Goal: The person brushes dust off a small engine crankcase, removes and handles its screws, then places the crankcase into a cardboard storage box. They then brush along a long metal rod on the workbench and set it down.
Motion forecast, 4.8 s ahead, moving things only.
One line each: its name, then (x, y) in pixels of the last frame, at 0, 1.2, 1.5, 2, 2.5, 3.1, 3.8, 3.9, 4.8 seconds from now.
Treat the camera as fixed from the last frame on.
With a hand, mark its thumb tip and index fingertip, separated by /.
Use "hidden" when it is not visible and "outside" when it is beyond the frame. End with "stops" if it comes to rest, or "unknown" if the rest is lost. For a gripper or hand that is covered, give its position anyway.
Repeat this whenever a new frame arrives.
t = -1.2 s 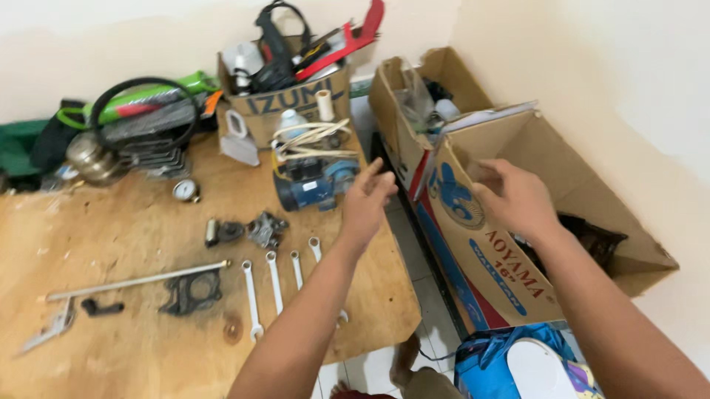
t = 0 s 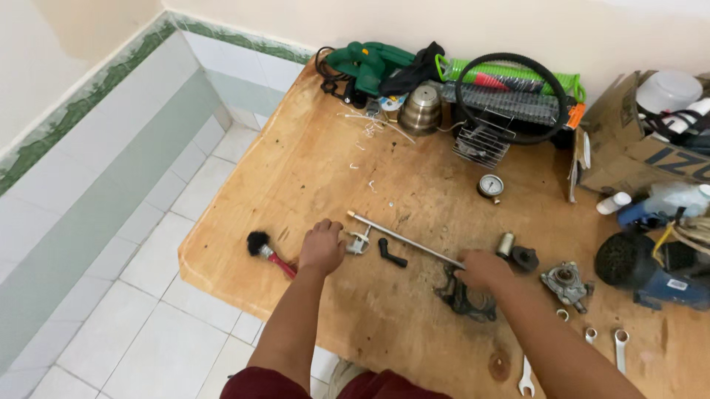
long metal rod with brass ends: (416, 245) (220, 93) (202, 88) (153, 37) outside outside outside outside outside
red-handled brush with black bristles: (273, 257) (273, 257) (273, 257) (293, 222) (286, 175) (346, 123) (374, 158) (366, 120) (337, 178)
left hand: (343, 242)/(340, 226) (244, 137)/(246, 143) (228, 134)/(231, 140) (204, 104)/(213, 105) (221, 72)/(228, 75) (287, 56)/(298, 63) (323, 35)/(326, 40) (326, 32)/(330, 39) (344, 16)/(347, 17)
right hand: (457, 272)/(459, 259) (414, 222)/(430, 219) (337, 193)/(346, 187) (264, 205)/(274, 201) (238, 149)/(260, 151) (313, 109)/(331, 96) (346, 123)/(368, 123) (339, 88)/(359, 85) (311, 142)/(333, 147)

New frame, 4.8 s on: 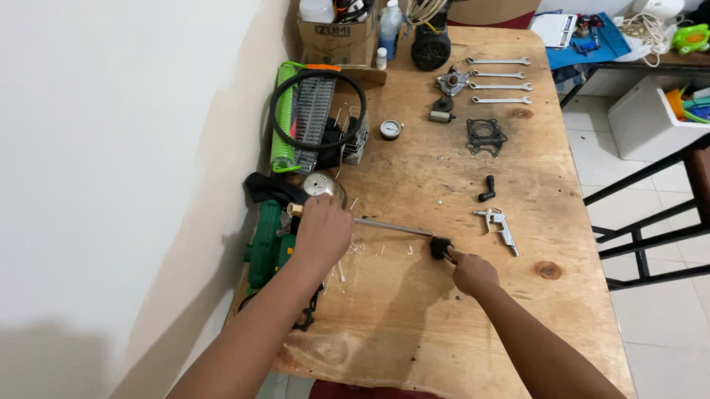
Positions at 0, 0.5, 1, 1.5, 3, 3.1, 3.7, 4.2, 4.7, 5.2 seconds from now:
long metal rod with brass ends: (368, 223) (369, 207) (370, 203) (398, 199) (378, 224) (378, 224) (385, 229) (396, 232) (388, 234) (393, 238)
red-handled brush with black bristles: (449, 256) (448, 247) (408, 243) (407, 215) (468, 280) (473, 274) (427, 248) (493, 279) (422, 249) (452, 261)
left hand: (341, 225)/(338, 224) (344, 196)/(348, 192) (347, 196)/(350, 191) (369, 193)/(371, 190) (361, 220)/(357, 211) (361, 220)/(358, 211) (368, 222)/(374, 219) (382, 230)/(375, 225) (385, 235)/(377, 230) (384, 237)/(382, 232)
right hand: (460, 263)/(450, 242) (457, 255)/(448, 236) (420, 249)/(408, 229) (419, 229)/(412, 205) (476, 283)/(468, 270) (482, 278)/(474, 264) (437, 257)/(433, 239) (502, 287)/(496, 271) (438, 263)/(431, 243) (467, 275)/(458, 254)

